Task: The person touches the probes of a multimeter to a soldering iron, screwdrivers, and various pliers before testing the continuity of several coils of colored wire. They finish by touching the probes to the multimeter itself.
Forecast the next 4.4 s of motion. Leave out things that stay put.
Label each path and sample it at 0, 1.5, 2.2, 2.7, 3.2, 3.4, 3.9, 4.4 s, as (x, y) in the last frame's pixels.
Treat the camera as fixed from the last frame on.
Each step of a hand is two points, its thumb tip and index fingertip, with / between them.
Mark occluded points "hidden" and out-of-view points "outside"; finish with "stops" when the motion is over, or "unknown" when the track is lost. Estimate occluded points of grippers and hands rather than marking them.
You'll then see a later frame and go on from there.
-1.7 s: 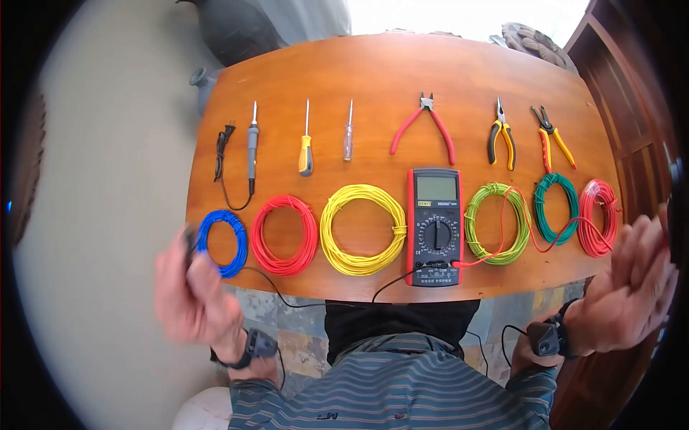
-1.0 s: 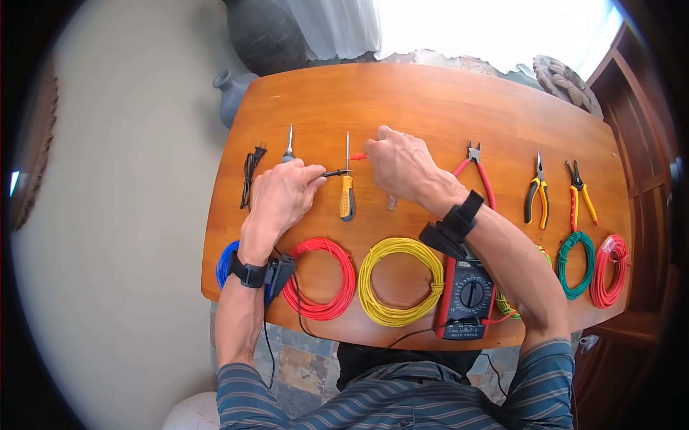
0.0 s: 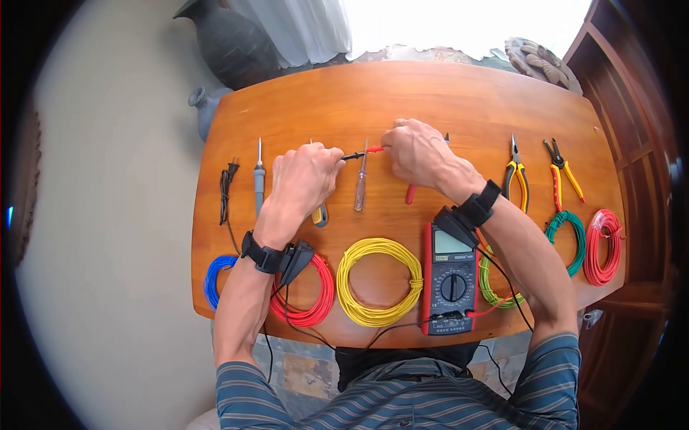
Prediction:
black multimeter probe: (351, 156) (424, 147) (242, 161) (249, 164) (236, 176) (264, 190) (499, 157) (504, 152)
red multimeter probe: (376, 149) (471, 135) (270, 140) (270, 150) (281, 140) (445, 59) (523, 154) (533, 145)
left hand: (339, 163)/(330, 166) (411, 156)/(398, 161) (235, 168)/(234, 162) (242, 171)/(242, 167) (227, 184)/(227, 175) (246, 201)/(248, 187) (489, 158)/(484, 153) (499, 154)/(488, 152)
right hand: (397, 154)/(395, 152) (485, 143)/(485, 148) (287, 140)/(290, 146) (286, 155)/(291, 153) (309, 142)/(310, 151) (469, 71)/(459, 87) (532, 156)/(530, 160) (540, 149)/(538, 152)

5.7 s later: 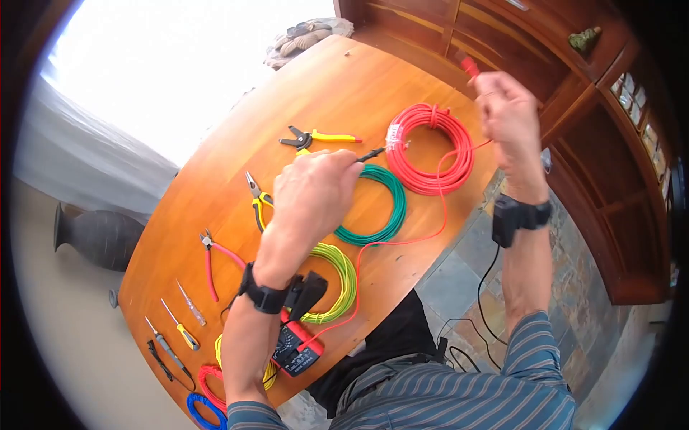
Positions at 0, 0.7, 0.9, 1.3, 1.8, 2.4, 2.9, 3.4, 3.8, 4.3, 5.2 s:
black multimeter probe: (367, 157) (402, 147) (368, 127) (315, 199) (315, 204) (316, 209) (266, 287) (266, 292) (266, 293) (256, 295) (230, 361)
red multimeter probe: (470, 69) (453, 118) (454, 115) (371, 167) (354, 180) (353, 183) (307, 253) (291, 265) (286, 269) (287, 268) (246, 343)
left hand: (354, 167)/(348, 162) (392, 155)/(384, 152) (362, 140)/(351, 138) (301, 206)/(297, 199) (304, 213)/(299, 209) (305, 224)/(301, 220) (259, 300)/(257, 296) (262, 302)/(257, 300) (261, 305)/(257, 302) (254, 310)/(249, 307) (230, 376)/(223, 370)
right hand: (480, 76)/(469, 83) (458, 120)/(456, 134) (458, 119)/(455, 131) (385, 165)/(389, 173) (361, 182)/(371, 189) (360, 184)/(369, 191) (321, 254)/(324, 253) (303, 267)/(308, 264) (298, 271)/(301, 267) (302, 270)/(303, 267) (257, 344)/(259, 341)

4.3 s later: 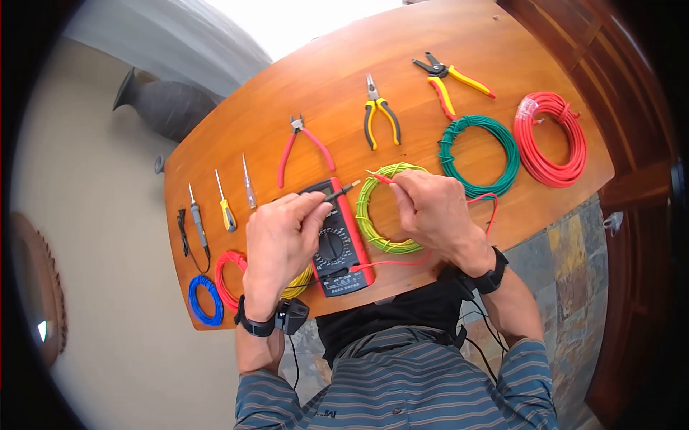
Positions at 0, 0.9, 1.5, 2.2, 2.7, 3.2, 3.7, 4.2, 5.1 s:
black multimeter probe: (338, 193) (266, 255) (235, 262) (246, 262) stops
red multimeter probe: (383, 180) (299, 241) (294, 254) (294, 253) (294, 253) (295, 254) (296, 254) (297, 256) (291, 256)
left hand: (328, 208)/(323, 204) (258, 271)/(253, 262) (232, 272)/(230, 268) (242, 270)/(240, 267) (243, 268)/(241, 265) (245, 269)/(243, 268) (246, 270)/(244, 267) (247, 270)/(244, 267) (252, 271)/(247, 265)
right hand: (397, 189)/(400, 186) (312, 246)/(316, 245) (309, 262)/(311, 261) (309, 258)/(311, 260) (309, 262)/(310, 263) (309, 262)/(311, 262) (310, 262)/(313, 264) (310, 264)/(313, 265) (304, 263)/(308, 265)

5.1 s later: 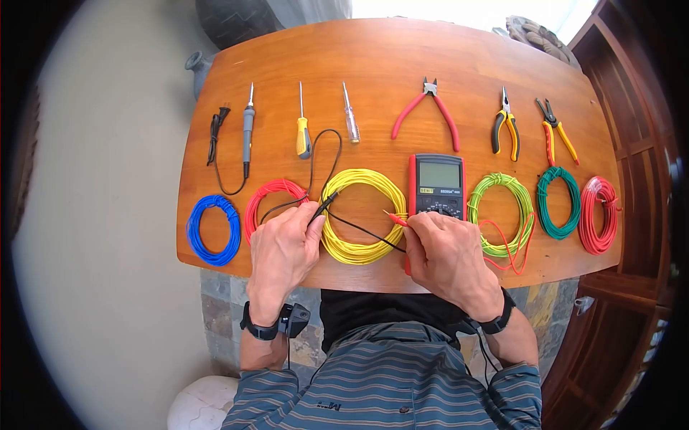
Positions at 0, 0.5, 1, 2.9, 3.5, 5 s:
black multimeter probe: (323, 206) (326, 206) (281, 206) (301, 216) (301, 219) (300, 226)
left hand: (322, 218)/(316, 208) (320, 218)/(317, 208) (279, 212)/(273, 203) (294, 239)/(291, 217) (299, 243)/(292, 221) (304, 256)/(284, 242)

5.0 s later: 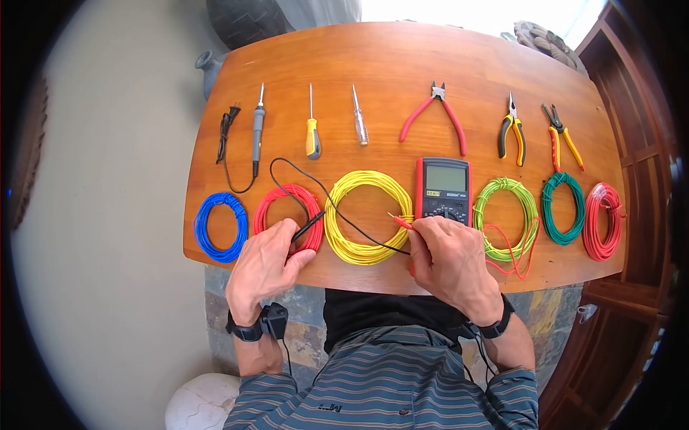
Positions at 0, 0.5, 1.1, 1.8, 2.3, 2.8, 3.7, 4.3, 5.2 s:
black multimeter probe: (307, 226) (302, 225) (239, 170) (38, 214) (183, 122) (240, 105) (297, 109) (340, 89) (424, 92)
red multimeter probe: (403, 223) (403, 223) (461, 160) hidden hidden (260, 84) (322, 92) (364, 86) (455, 100)
left hand: (309, 256)/(290, 241) (310, 251)/(293, 216) (235, 186)/(232, 181) (67, 237)/(104, 247) (54, 178)/(64, 168) (231, 108)/(232, 104) (284, 113)/(284, 111) (326, 93)/(327, 90) (411, 91)/(407, 92)
right hand: (414, 234)/(421, 238) (416, 234)/(419, 235) (475, 180)/(479, 177) unknown

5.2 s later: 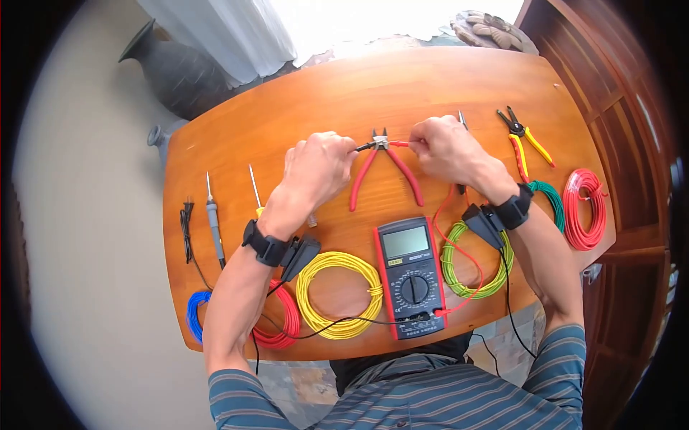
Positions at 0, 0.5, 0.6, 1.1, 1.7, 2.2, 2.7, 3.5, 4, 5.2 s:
black multimeter probe: (365, 147) (425, 130) (439, 136) (453, 139) hidden hidden (264, 317) (503, 114) (511, 128) (597, 189)
red multimeter probe: (401, 144) (474, 134) (480, 136) (484, 134) (520, 123) hidden hidden (529, 133) (526, 133) (606, 204)
left hand: (351, 152)/(347, 151) (409, 136)/(401, 137) (424, 140)/(419, 138) (443, 144)/(437, 142) (109, 127)/(112, 102) outside/(135, 420) (269, 319)/(263, 314) (499, 123)/(478, 131) (504, 140)/(490, 143) (593, 191)/(586, 183)
right hand: (420, 144)/(420, 145) (488, 133)/(485, 132) (492, 138)/(489, 137) (498, 139)/(497, 139) (535, 137)/(532, 139) unknown

